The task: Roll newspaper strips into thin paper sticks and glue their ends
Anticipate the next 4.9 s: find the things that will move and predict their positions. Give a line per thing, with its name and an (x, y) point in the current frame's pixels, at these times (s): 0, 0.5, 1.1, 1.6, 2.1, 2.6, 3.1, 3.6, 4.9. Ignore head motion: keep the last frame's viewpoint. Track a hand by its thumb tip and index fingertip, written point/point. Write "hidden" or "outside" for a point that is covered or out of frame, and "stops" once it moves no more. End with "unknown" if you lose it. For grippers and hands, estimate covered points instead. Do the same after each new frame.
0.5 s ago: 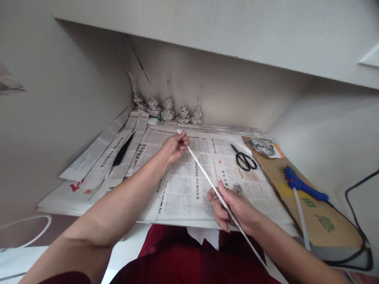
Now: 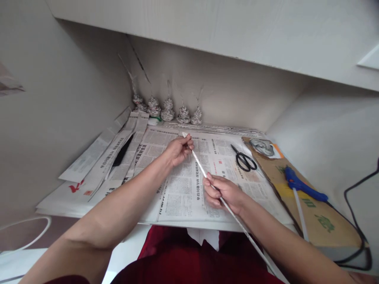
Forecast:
left hand: (192, 136)/(189, 139) (192, 138)/(191, 140) (193, 139)/(193, 141) (194, 139)/(195, 140) (198, 142)/(198, 143) (200, 145)/(199, 147) (196, 143)/(197, 144) (196, 143)/(197, 143) (199, 145)/(202, 146)
right hand: (207, 174)/(208, 186) (203, 170)/(203, 181) (207, 171)/(205, 182) (210, 171)/(211, 183) (205, 163)/(200, 173) (200, 156)/(196, 165) (203, 168)/(203, 176) (209, 175)/(212, 189) (216, 174)/(215, 191)

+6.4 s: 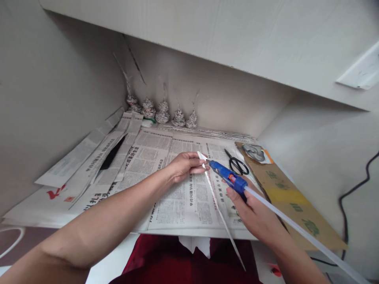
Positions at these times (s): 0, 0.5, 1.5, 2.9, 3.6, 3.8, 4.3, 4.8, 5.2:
thin rolled paper stick: (219, 210) (219, 211) (220, 212) (221, 211) (222, 215) (222, 214) (224, 212) (226, 215) (227, 214)
blue hot glue gun: (232, 179) (228, 179) (230, 179) (253, 189) (287, 189) (288, 190) (294, 194) stops
left hand: (205, 162)/(207, 158) (207, 164)/(208, 159) (208, 165)/(208, 159) (208, 164)/(207, 161) (207, 166)/(208, 163) (207, 166)/(209, 163) (208, 167)/(210, 164) (209, 169)/(210, 167) (207, 165)/(209, 163)
right hand: (231, 189)/(227, 182) (228, 186)/(224, 183) (229, 187)/(226, 184) (255, 197)/(252, 185) (306, 200)/(291, 191) (291, 197)/(284, 185) (217, 186)/(211, 194) (217, 191)/(212, 199) (217, 187)/(211, 197)

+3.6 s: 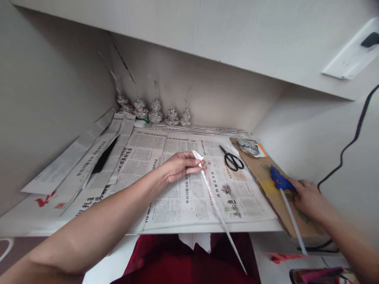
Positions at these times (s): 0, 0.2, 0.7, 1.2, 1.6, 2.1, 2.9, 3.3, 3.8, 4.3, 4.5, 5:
thin rolled paper stick: (217, 210) (217, 209) (219, 207) (221, 209) (221, 208) (223, 206) (221, 207) (218, 202) (216, 202) (218, 203) (215, 200) (219, 206)
left hand: (201, 162)/(202, 160) (201, 163)/(203, 160) (202, 163)/(204, 161) (203, 166)/(204, 164) (201, 162)/(203, 160) (200, 160)/(202, 158) (196, 153)/(203, 154) (194, 149)/(200, 152) (193, 149)/(200, 150) (194, 148)/(198, 154) (192, 147)/(197, 152) (196, 149)/(199, 155)
right hand: (298, 190)/(285, 182) (284, 188)/(277, 177) (212, 182)/(206, 191) (212, 187)/(208, 196) (211, 183)/(206, 193) (213, 183)/(208, 192) (211, 181)/(206, 191) (208, 185)/(207, 191) (209, 181)/(204, 188) (209, 175)/(209, 188) (208, 176)/(205, 187) (205, 174)/(206, 185)

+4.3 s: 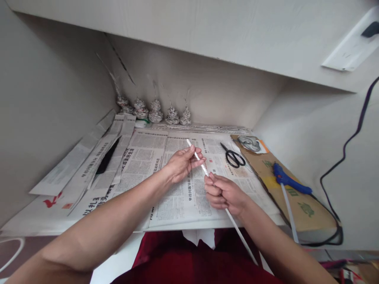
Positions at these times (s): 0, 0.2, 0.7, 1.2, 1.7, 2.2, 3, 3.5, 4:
left hand: (195, 146)/(200, 152) (193, 145)/(198, 150) (197, 147)/(200, 153) (200, 151)/(204, 156) (196, 147)/(201, 151) (197, 147)/(201, 151) (200, 151)/(203, 154) (197, 149)/(201, 152) (202, 153)/(205, 156)
right hand: (210, 172)/(212, 185) (210, 173)/(207, 184) (207, 171)/(208, 182) (205, 169)/(206, 179) (206, 177)/(207, 185) (212, 174)/(212, 189) (211, 177)/(207, 187) (210, 173)/(209, 187) (207, 168)/(206, 182)

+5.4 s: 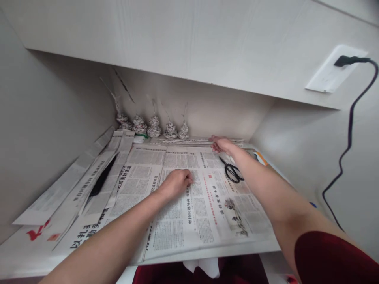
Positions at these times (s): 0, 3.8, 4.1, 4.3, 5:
right hand: (211, 137)/(209, 141) (209, 159)/(205, 160) stops

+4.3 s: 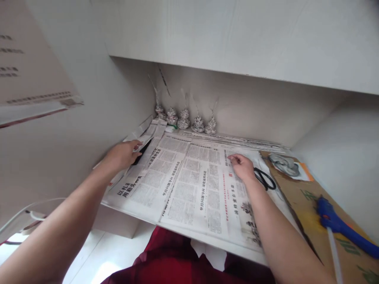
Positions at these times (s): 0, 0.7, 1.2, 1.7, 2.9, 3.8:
flat newspaper strip: (150, 148) (148, 151) (150, 151) (166, 161) (172, 179) (181, 184)
left hand: (141, 152)/(142, 144) (136, 153)/(137, 143) (133, 171)/(137, 155) (155, 183)/(158, 168) (182, 155)/(178, 139) (190, 156)/(188, 139)

